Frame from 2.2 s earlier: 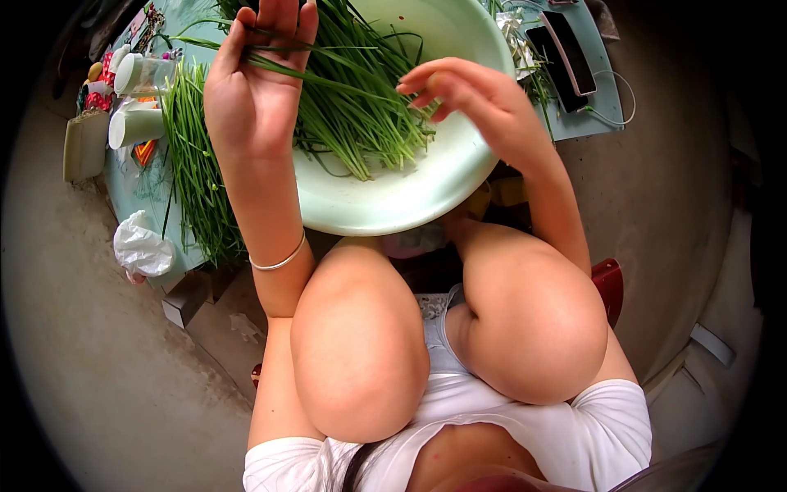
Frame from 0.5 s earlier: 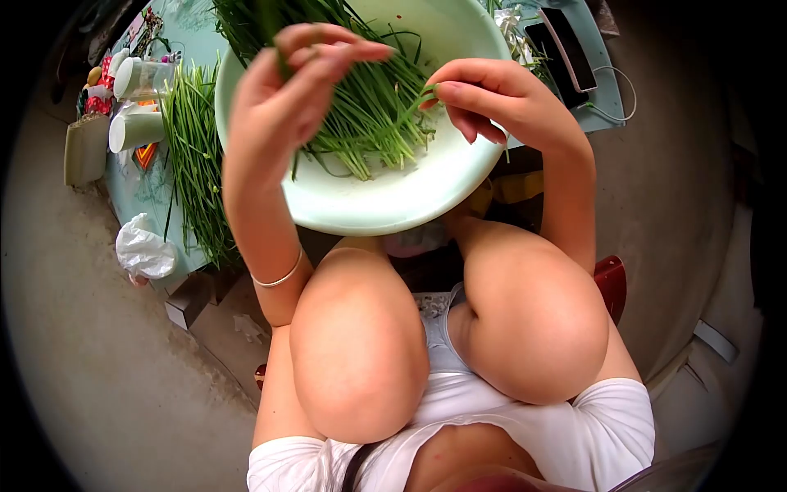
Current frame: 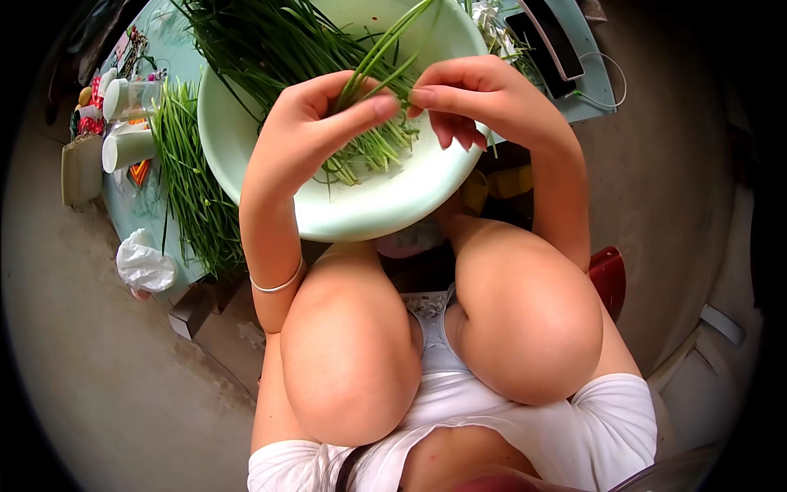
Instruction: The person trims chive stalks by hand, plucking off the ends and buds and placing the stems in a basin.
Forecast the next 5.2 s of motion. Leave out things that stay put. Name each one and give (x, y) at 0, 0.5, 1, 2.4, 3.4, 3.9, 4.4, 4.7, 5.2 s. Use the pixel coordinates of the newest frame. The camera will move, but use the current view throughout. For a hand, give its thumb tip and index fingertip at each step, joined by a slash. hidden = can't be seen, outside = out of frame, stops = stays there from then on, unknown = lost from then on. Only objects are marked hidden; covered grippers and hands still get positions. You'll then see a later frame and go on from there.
small bunch of green chive stalks: (375, 64) (340, 65) (343, 68) hidden hidden hidden hidden hidden hidden
left hand: (393, 109)/(392, 102) (357, 84)/(357, 88) (354, 85)/(354, 89) (144, 169)/(132, 163) (352, 146)/(367, 134) (367, 145)/(370, 140) (368, 106)/(351, 94) (367, 96)/(351, 77) (364, 101)/(360, 91)
right hand: (421, 100)/(415, 116) (463, 41)/(420, 78) (467, 79)/(437, 78) (537, 26)/(533, 18) (461, 70)/(431, 69) (450, 80)/(429, 72) (464, 85)/(439, 66) (423, 71)/(405, 62) (413, 103)/(407, 86)

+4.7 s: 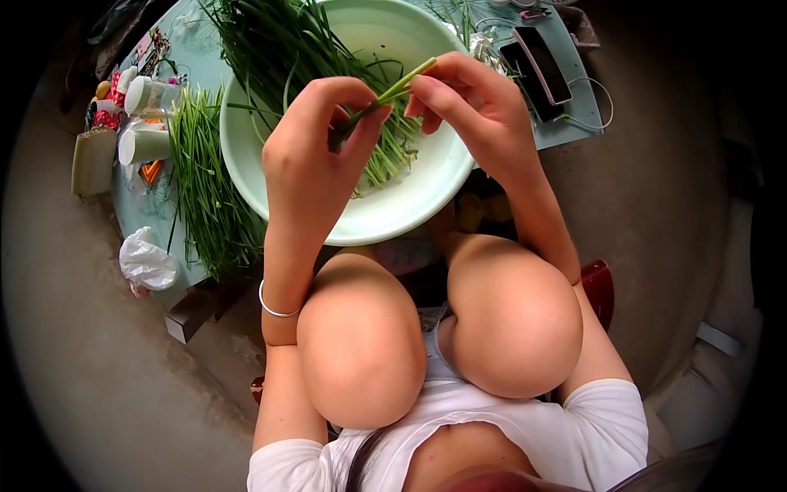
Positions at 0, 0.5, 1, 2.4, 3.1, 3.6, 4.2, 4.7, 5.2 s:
thin green chive stalk: (375, 106) (371, 113) (391, 112) (432, 89) (395, 113) (319, 102) (313, 100) (282, 117) (58, 302)
left hand: (378, 110)/(367, 93) (375, 115)/(372, 107) (392, 118)/(388, 112) (344, 91)/(346, 89) (391, 122)/(377, 127) (277, 91)/(298, 84) (268, 91)/(294, 83) (220, 109)/(276, 98) (30, 342)/(36, 337)
right hand: (422, 91)/(409, 85) (414, 118)/(409, 105) (439, 98)/(439, 89) (550, 60)/(528, 49) (352, 15)/(340, 19) (435, 95)/(397, 115) (466, 103)/(438, 100) (359, 146)/(334, 79) (380, 151)/(372, 150)

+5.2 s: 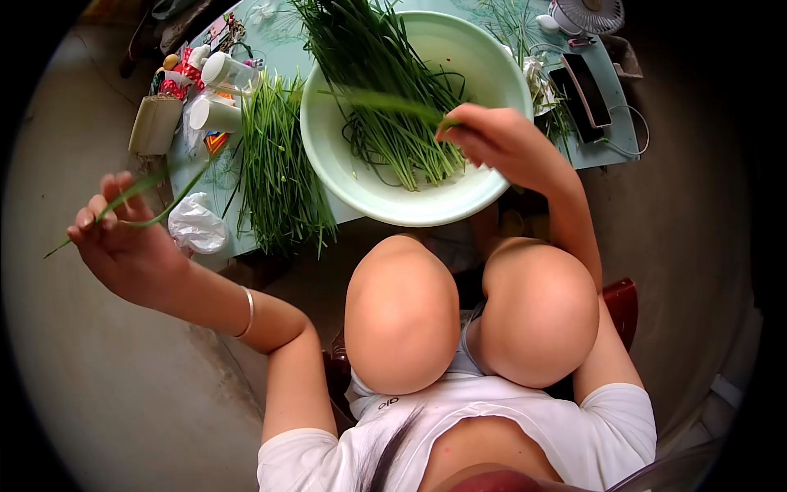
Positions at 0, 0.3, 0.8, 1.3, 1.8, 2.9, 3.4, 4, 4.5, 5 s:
leafy green chive stalks: (406, 107) (459, 86) (402, 104) (456, 105) (455, 114) (451, 110) (453, 112) (450, 110) (454, 102) (386, 112)
left hand: (80, 231)/(92, 225) (212, 156)/(221, 161) (350, 52)/(379, 31) (456, 114)/(462, 110) (449, 123)/(456, 108) (437, 119)/(443, 105) (441, 119)/(451, 104) (444, 118)/(447, 103) (452, 114)/(470, 120) (325, 61)/(348, 32)
right hand: (451, 137)/(444, 136) (466, 112)/(451, 124) (428, 146)/(419, 153) (471, 109)/(468, 93) (507, 85)/(492, 94) (474, 101)/(472, 111) (484, 98)/(474, 96) (492, 97)/(482, 97) (524, 81)/(500, 98) (420, 131)/(395, 141)

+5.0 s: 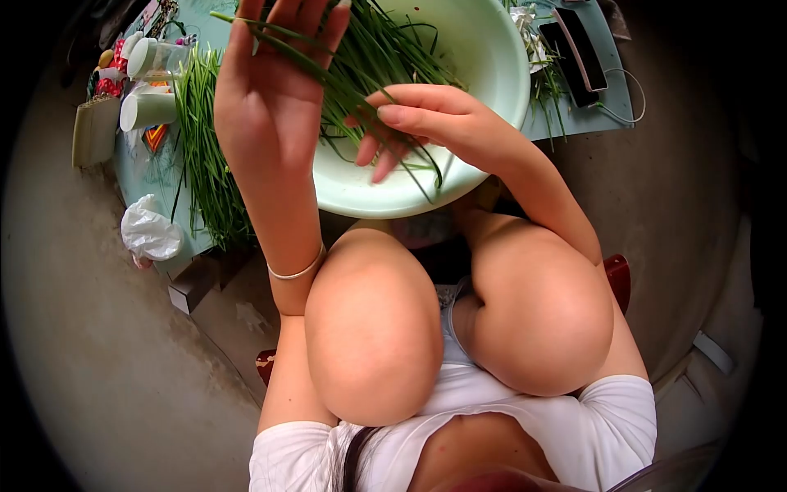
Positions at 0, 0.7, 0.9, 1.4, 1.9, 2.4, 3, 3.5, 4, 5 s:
leafy green chive stalks: (334, 84) (358, 79) (360, 84) (341, 84) (366, 77) (361, 67) (357, 68) (350, 63) (324, 62) (339, 63)
left hand: (238, 23)/outside (348, 34)/(374, 17) (346, 36)/(373, 18) (290, 35)/(314, 11) (333, 37)/(382, 7) (316, 34)/(334, 12) (295, 39)/(310, 16) (275, 40)/(290, 17) (260, 48)/(276, 23) (269, 49)/(283, 24)
right hand: (387, 107)/(351, 121) (433, 60)/(385, 72) (416, 85)/(383, 79) (428, 90)/(393, 102) (419, 101)/(392, 101) (444, 77)/(405, 101) (444, 90)/(408, 95) (451, 88)/(415, 105) (469, 49)/(432, 66) (460, 87)/(425, 93)

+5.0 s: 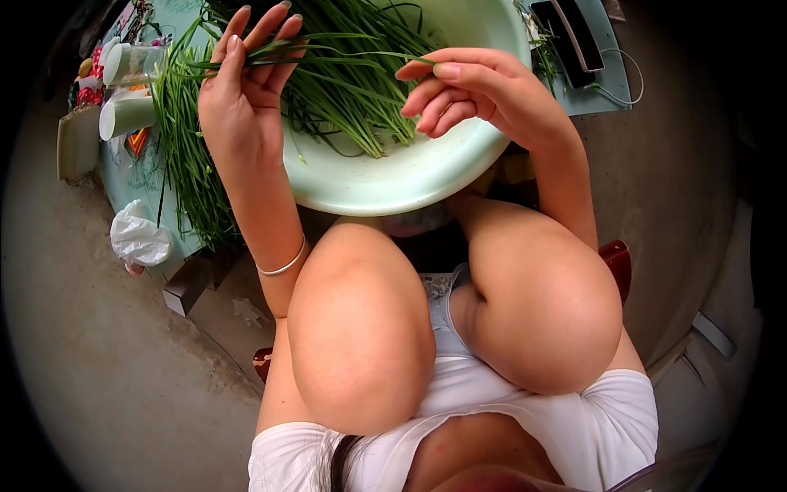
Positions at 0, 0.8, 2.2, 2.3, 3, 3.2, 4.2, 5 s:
leafy green chive stalks: (307, 52) (279, 64) (277, 74) (232, 65) hidden hidden hidden hidden
pale green plastic basin: (368, 82) (368, 82) (368, 82) (368, 82) (368, 82) (368, 82) (357, 64) (348, 70)
left hand: (233, 44)/(247, 16) (217, 52)/(234, 22) (185, 55)/(210, 17) (155, 52)/(188, 5) (174, 193)/(185, 178) (186, 191)/(195, 182) (223, 119)/(197, 97) (381, 115)/(386, 110)
right hand: (443, 69)/(404, 77) (544, 35)/(509, 17) (438, 112)/(419, 112) (455, 98)/(435, 99) (555, 32)/(544, 23) (543, 32)/(534, 17) (509, 63)/(506, 24) (490, 121)/(489, 125)

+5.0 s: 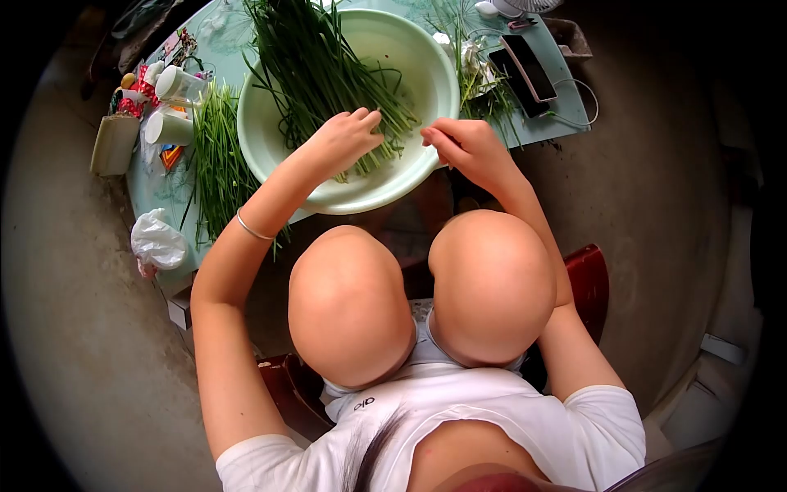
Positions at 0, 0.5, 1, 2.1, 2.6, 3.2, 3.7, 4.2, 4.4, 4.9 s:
green chive stalk with a thick pale end: hidden (367, 109) (338, 115) (338, 115) (323, 103) (343, 105) (356, 105) (366, 105) (374, 101) (358, 101)
smartphone with a pink edge: (530, 66) (524, 61) (525, 55) (526, 56) (512, 60) stops
left hand: (366, 145)/(370, 142) (351, 115)/(358, 102) (332, 121)/(334, 109) (333, 122)/(334, 109) (321, 116)/(318, 99) (343, 120)/(339, 112) (354, 121)/(355, 120) (358, 126)/(359, 122) (357, 127)/(360, 118) (343, 115)/(360, 110)
right hand: (431, 133)/(435, 139) (520, 69)/(543, 55) (514, 65)/(539, 47) (515, 64)/(544, 43) (370, 98)/(354, 104) (367, 112)/(367, 99) (377, 103)/(372, 89) (389, 82)/(393, 74) (407, 70)/(409, 64) (378, 99)/(366, 96)

